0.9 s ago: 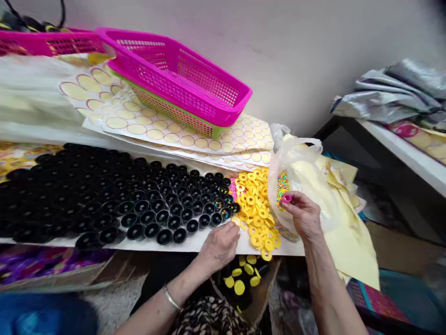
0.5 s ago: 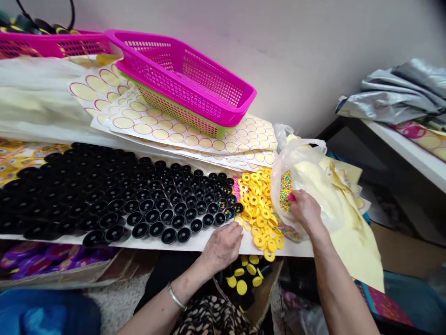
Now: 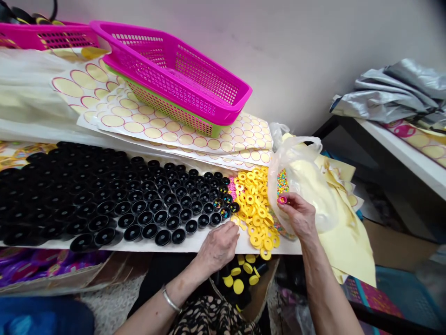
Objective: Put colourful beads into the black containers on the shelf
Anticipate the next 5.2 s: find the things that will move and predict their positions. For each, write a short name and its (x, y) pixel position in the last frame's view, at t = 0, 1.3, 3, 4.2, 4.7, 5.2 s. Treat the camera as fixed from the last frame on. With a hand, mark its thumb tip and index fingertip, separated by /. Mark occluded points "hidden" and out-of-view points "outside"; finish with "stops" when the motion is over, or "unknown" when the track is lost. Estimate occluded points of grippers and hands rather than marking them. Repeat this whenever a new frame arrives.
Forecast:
small pink scoop cap: (283, 200) (294, 195) (217, 207) (274, 201) (211, 222) (237, 206)
right hand: (281, 204)/(282, 198) (291, 197)/(289, 198) (222, 209)/(217, 211) (270, 207)/(273, 200) (217, 224)/(210, 228) (242, 210)/(237, 207)

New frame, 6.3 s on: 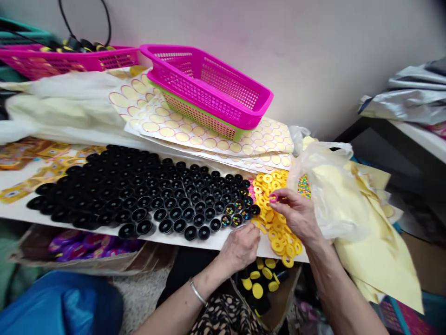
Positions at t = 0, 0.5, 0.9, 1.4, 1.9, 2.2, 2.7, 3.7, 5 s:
small pink scoop cap: (273, 198) (288, 191) (298, 186) (300, 191) (282, 196) (263, 194) (258, 189) (251, 181) (300, 187)
right hand: (272, 203)/(272, 197) (243, 198)/(239, 198) (294, 189)/(291, 184) (292, 195)/(291, 195) (279, 199)/(278, 194) (265, 197)/(263, 194) (291, 193)/(291, 194) (254, 182)/(249, 184) (297, 192)/(298, 189)

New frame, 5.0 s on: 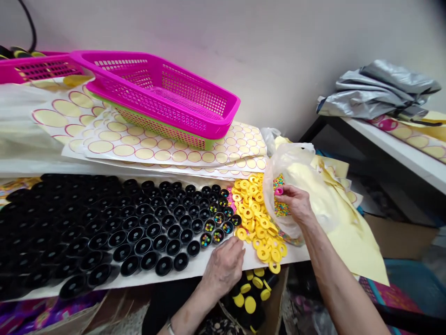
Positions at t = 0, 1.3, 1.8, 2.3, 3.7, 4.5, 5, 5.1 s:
small pink scoop cap: (279, 191) hidden (246, 181) hidden (240, 197) (246, 185) (272, 187) (276, 188)
left hand: (242, 251)/(245, 252) (241, 254)/(242, 258) (242, 252)/(243, 256) (242, 251)/(244, 254) (241, 257)/(244, 259) (241, 262)/(242, 263) (241, 255)/(245, 254) (241, 252)/(246, 248)
right hand: (276, 196)/(278, 192) (222, 188)/(221, 190) (248, 185)/(244, 185) (274, 196)/(270, 198) (241, 202)/(239, 199) (247, 190)/(244, 187) (269, 196)/(268, 199) (272, 194)/(272, 192)

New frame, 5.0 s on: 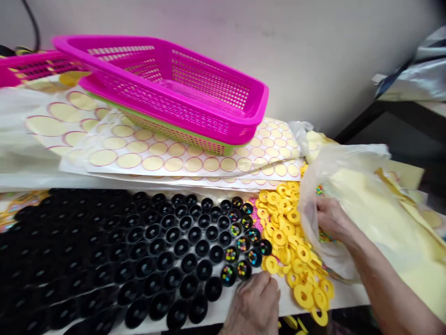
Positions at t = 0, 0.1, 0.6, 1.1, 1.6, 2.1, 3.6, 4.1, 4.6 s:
small pink scoop cap: (310, 203) (315, 202) (304, 215) (279, 207) (261, 200) hidden (243, 200) (328, 197) hidden
left hand: (273, 296)/(279, 296) (273, 293)/(280, 288) (274, 298)/(281, 298) (274, 302)/(276, 305) (273, 302)/(275, 306) (274, 296)/(278, 299) unknown
right hand: (304, 212)/(303, 215) (310, 211)/(309, 207) (298, 222)/(297, 211) (239, 209)/(234, 210) (263, 205)/(257, 206) unknown

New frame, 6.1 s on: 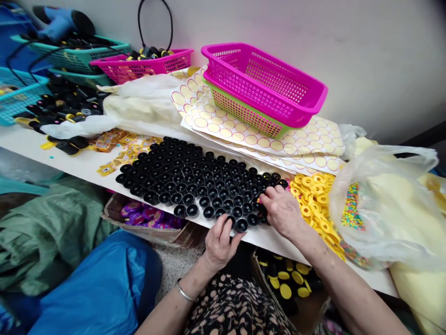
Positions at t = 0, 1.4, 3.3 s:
small pink scoop cap: (259, 200) (361, 197) hidden
left hand: (240, 232)/(232, 222) (241, 223)/(233, 212) (241, 222)/(234, 211)
right hand: (271, 204)/(264, 205) (359, 201)/(364, 197) unknown

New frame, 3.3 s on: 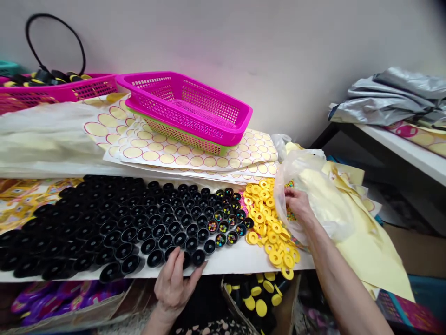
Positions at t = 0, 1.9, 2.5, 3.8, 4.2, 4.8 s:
small pink scoop cap: hidden (290, 195) (231, 200) hidden (287, 196) (210, 192)

